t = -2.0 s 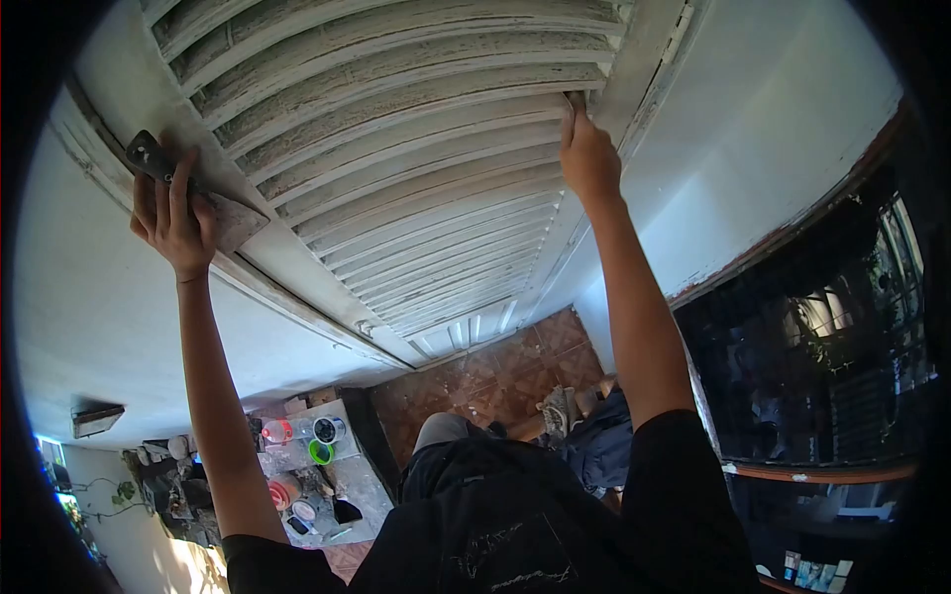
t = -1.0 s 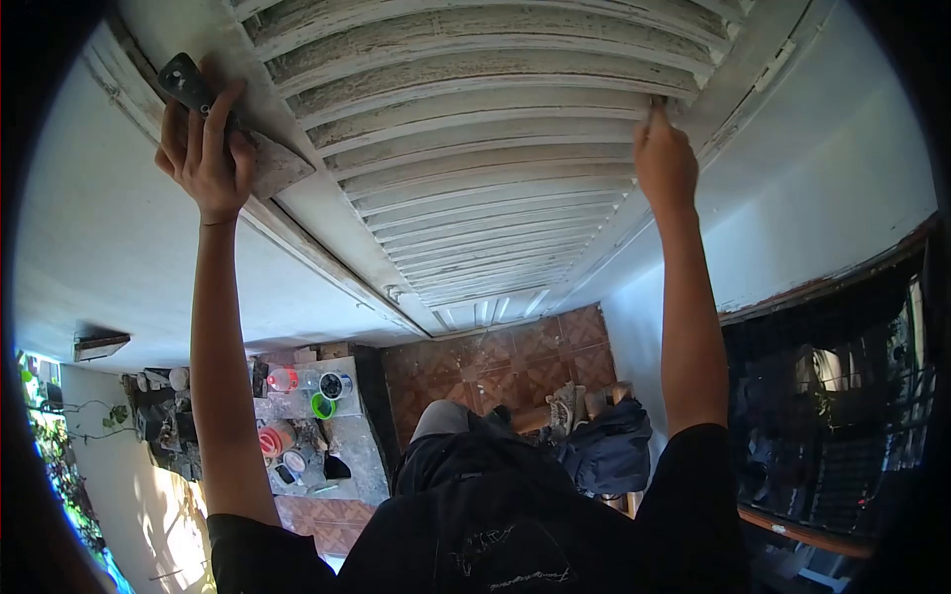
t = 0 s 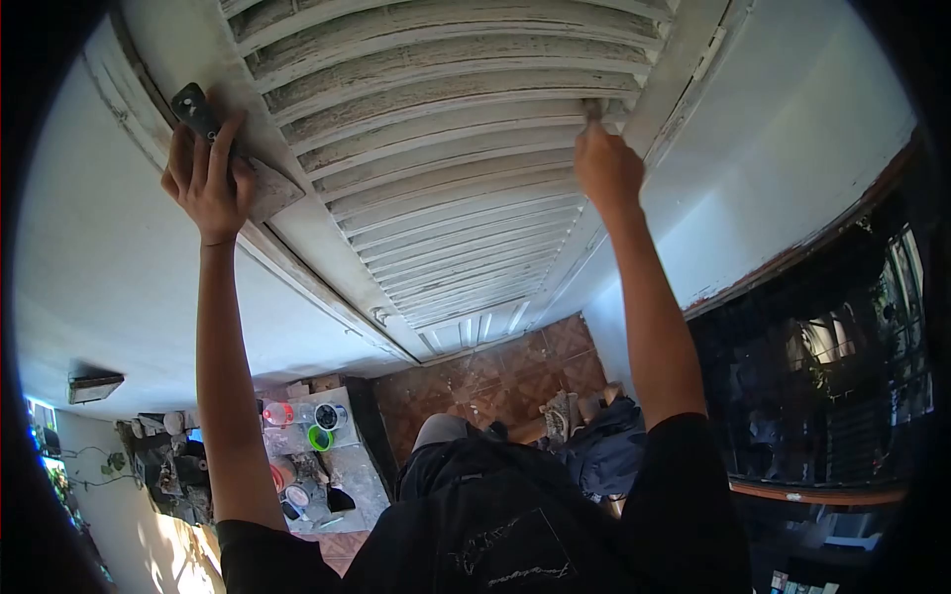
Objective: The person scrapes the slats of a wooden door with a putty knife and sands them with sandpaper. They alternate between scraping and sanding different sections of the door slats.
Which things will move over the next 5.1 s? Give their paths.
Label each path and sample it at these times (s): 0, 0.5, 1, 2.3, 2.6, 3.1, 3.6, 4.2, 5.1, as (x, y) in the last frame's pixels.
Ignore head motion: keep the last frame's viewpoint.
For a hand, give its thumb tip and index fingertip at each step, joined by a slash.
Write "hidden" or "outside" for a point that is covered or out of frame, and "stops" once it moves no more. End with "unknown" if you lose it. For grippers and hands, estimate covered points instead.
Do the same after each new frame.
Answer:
putty knife with black handle: (241, 160) (243, 163) (219, 148) (216, 96) (216, 93) (217, 95) (216, 94) (217, 98) (219, 103)
folded piece of sandpaper: (591, 111) (579, 113) (608, 122) (612, 112) (609, 113) (608, 121) (617, 113) stops
left hand: (233, 156)/(236, 115) (235, 155)/(238, 112) (211, 142)/(215, 91) (195, 88)/(204, 41) (195, 85)/(212, 38) (192, 88)/(214, 39) (195, 87)/(211, 39) (193, 90)/(214, 42) (196, 89)/(206, 45)
right hand: (582, 135)/(587, 106) (575, 146)/(575, 103) (598, 152)/(607, 111) (612, 131)/(612, 103) (610, 136)/(607, 105) (612, 156)/(609, 114) (617, 138)/(616, 101) (610, 145)/(618, 103) (621, 138)/(618, 100)

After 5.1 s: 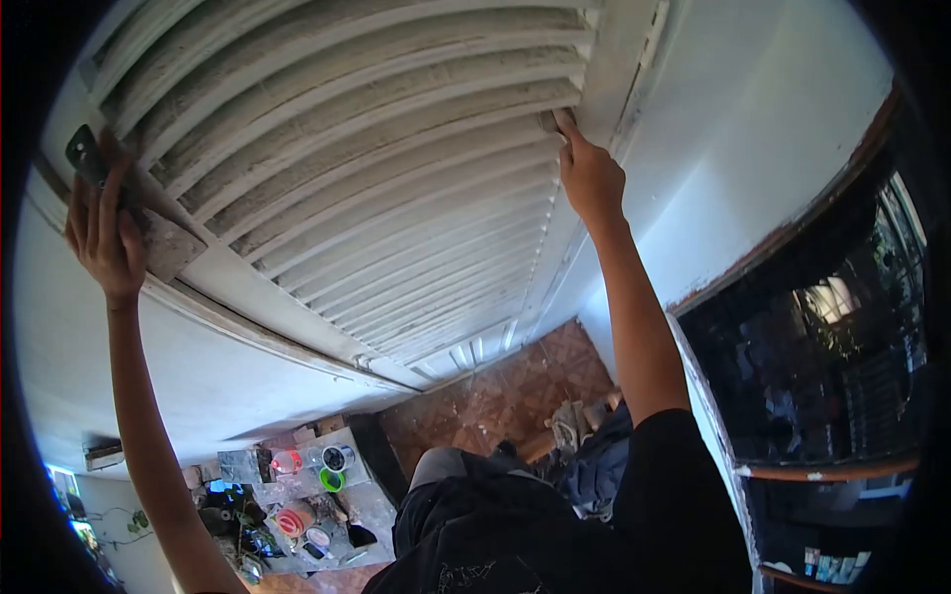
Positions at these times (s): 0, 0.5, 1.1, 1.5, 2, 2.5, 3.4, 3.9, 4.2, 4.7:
folded piece of sandpaper: (554, 122) (570, 130) (565, 132) (562, 134) (549, 134) (561, 132) (560, 129) (566, 127) (575, 137) (559, 124)
right hand: (569, 150)/(559, 107) (584, 161)/(568, 120) (581, 166)/(564, 122) (574, 163)/(559, 117) (551, 173)/(550, 124) (569, 167)/(570, 114) (571, 169)/(565, 119) (580, 147)/(560, 109) (591, 155)/(567, 117) (577, 142)/(556, 101)

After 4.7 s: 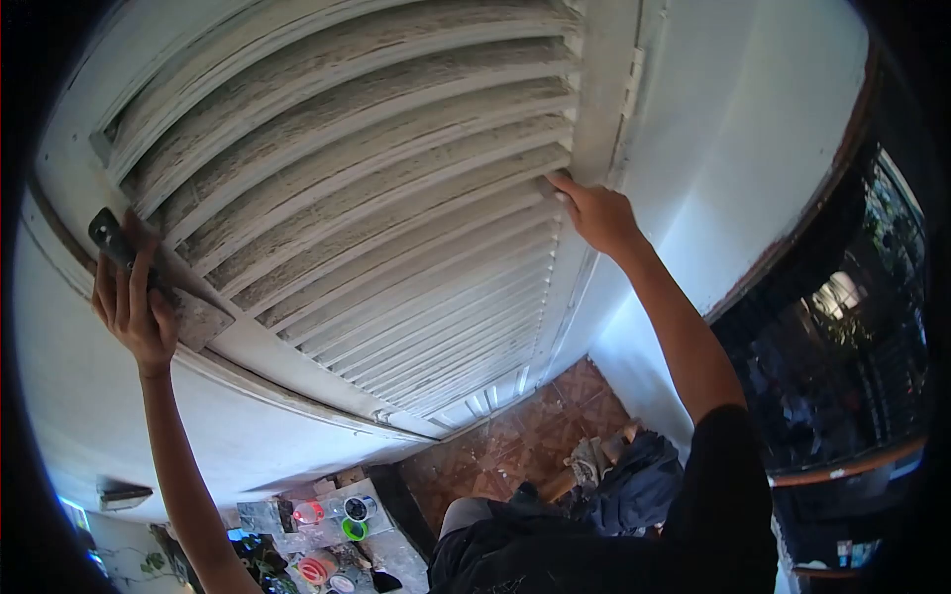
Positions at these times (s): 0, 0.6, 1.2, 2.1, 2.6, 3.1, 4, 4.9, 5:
folded piece of sandpaper: (553, 184) (559, 357) (555, 442) (555, 274) (548, 209) (531, 195) (532, 183) (544, 191) (538, 184)
right hand: (570, 199)/(548, 163) (594, 559)/(600, 547) (561, 440)/(562, 426) (566, 286)/(570, 271) (548, 211)/(552, 202) (521, 230)/(525, 206) (523, 208)/(517, 181) (534, 211)/(528, 181) (532, 211)/(523, 182)

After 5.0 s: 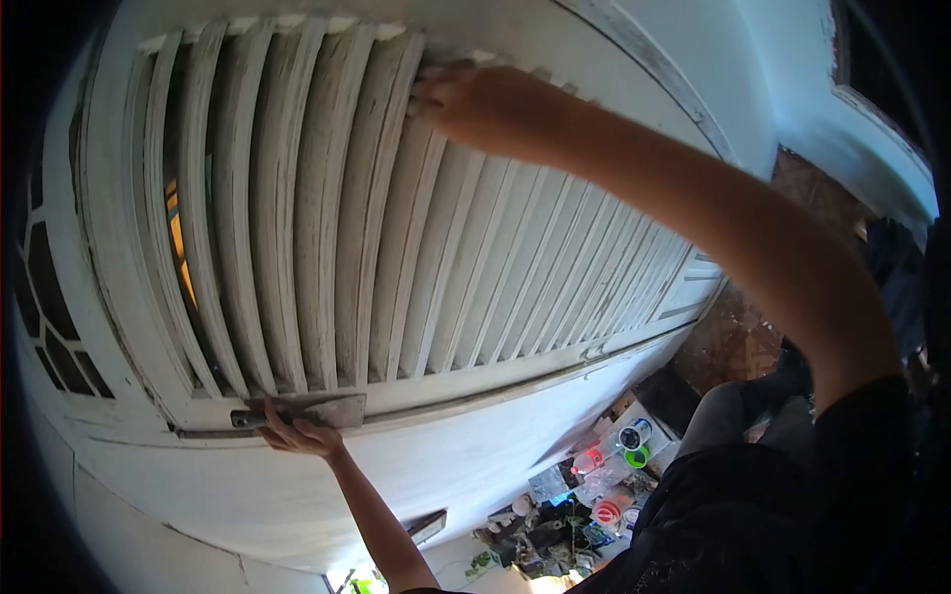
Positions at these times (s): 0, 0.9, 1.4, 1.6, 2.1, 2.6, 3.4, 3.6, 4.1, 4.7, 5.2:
folded piece of sandpaper: (437, 82) (442, 73) (435, 97) (439, 62) (432, 106) (444, 70) (453, 66) (446, 61) (556, 56) (718, 248) (755, 328)
right hand: (467, 106)/(423, 98) (464, 106)/(435, 92) (471, 113)/(431, 96) (466, 102)/(429, 88) (469, 129)/(428, 109) (473, 110)/(439, 95) (465, 95)/(421, 83) (481, 89)/(435, 82) (581, 82)/(533, 70) (862, 410)/(864, 408) (757, 315)/(753, 315)

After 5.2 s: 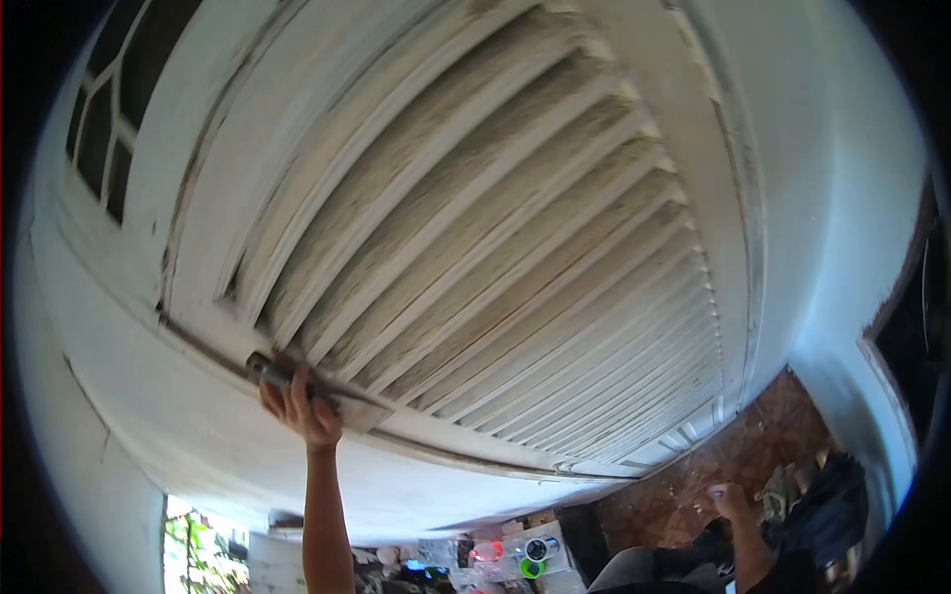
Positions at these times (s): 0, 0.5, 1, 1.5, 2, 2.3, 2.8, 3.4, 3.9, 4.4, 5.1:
folded piece of sandpaper: (707, 502) (712, 509) (717, 516) (722, 523) (707, 539) (698, 548) (699, 531) (700, 511) (723, 348) (653, 211) (663, 215)
right hand: (714, 493)/(710, 491) (691, 517)/(695, 517) (728, 532)/(731, 532) (714, 532)/(718, 530) (698, 527)/(705, 523) (698, 552)/(704, 547) (723, 547)/(726, 534) (704, 522)/(700, 509) (729, 383)/(722, 351) (668, 244)/(653, 222) (675, 253)/(660, 220)

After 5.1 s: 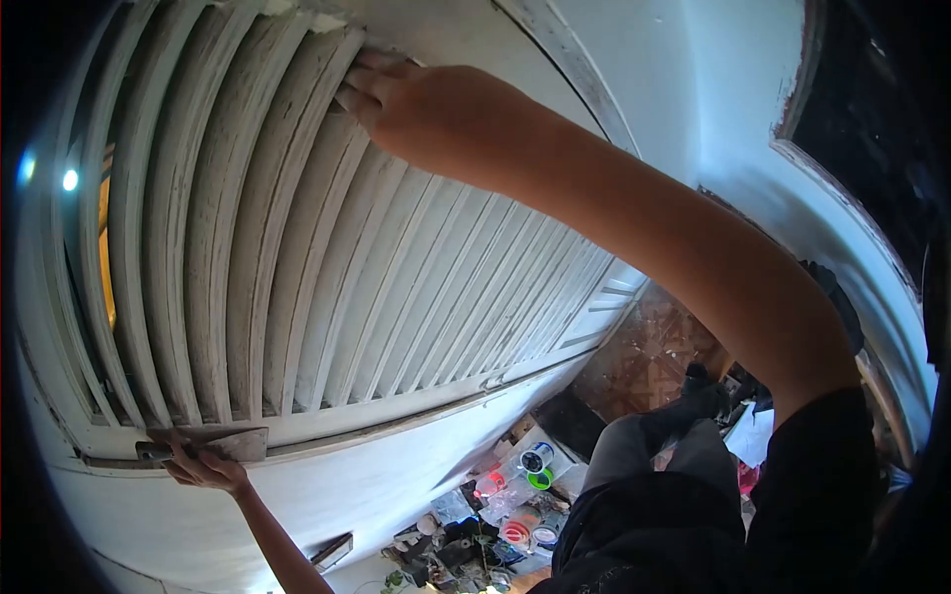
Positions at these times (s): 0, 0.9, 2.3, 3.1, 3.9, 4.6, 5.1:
folded piece of sandpaper: (367, 77) (369, 74) (373, 85) (381, 73) (372, 67) (379, 70) (383, 66)
right hand: (412, 112)/(366, 85) (398, 111)/(358, 85) (391, 117)/(339, 98) (404, 115)/(362, 91) (395, 121)/(359, 111) (388, 117)/(345, 93) (402, 120)/(355, 101)

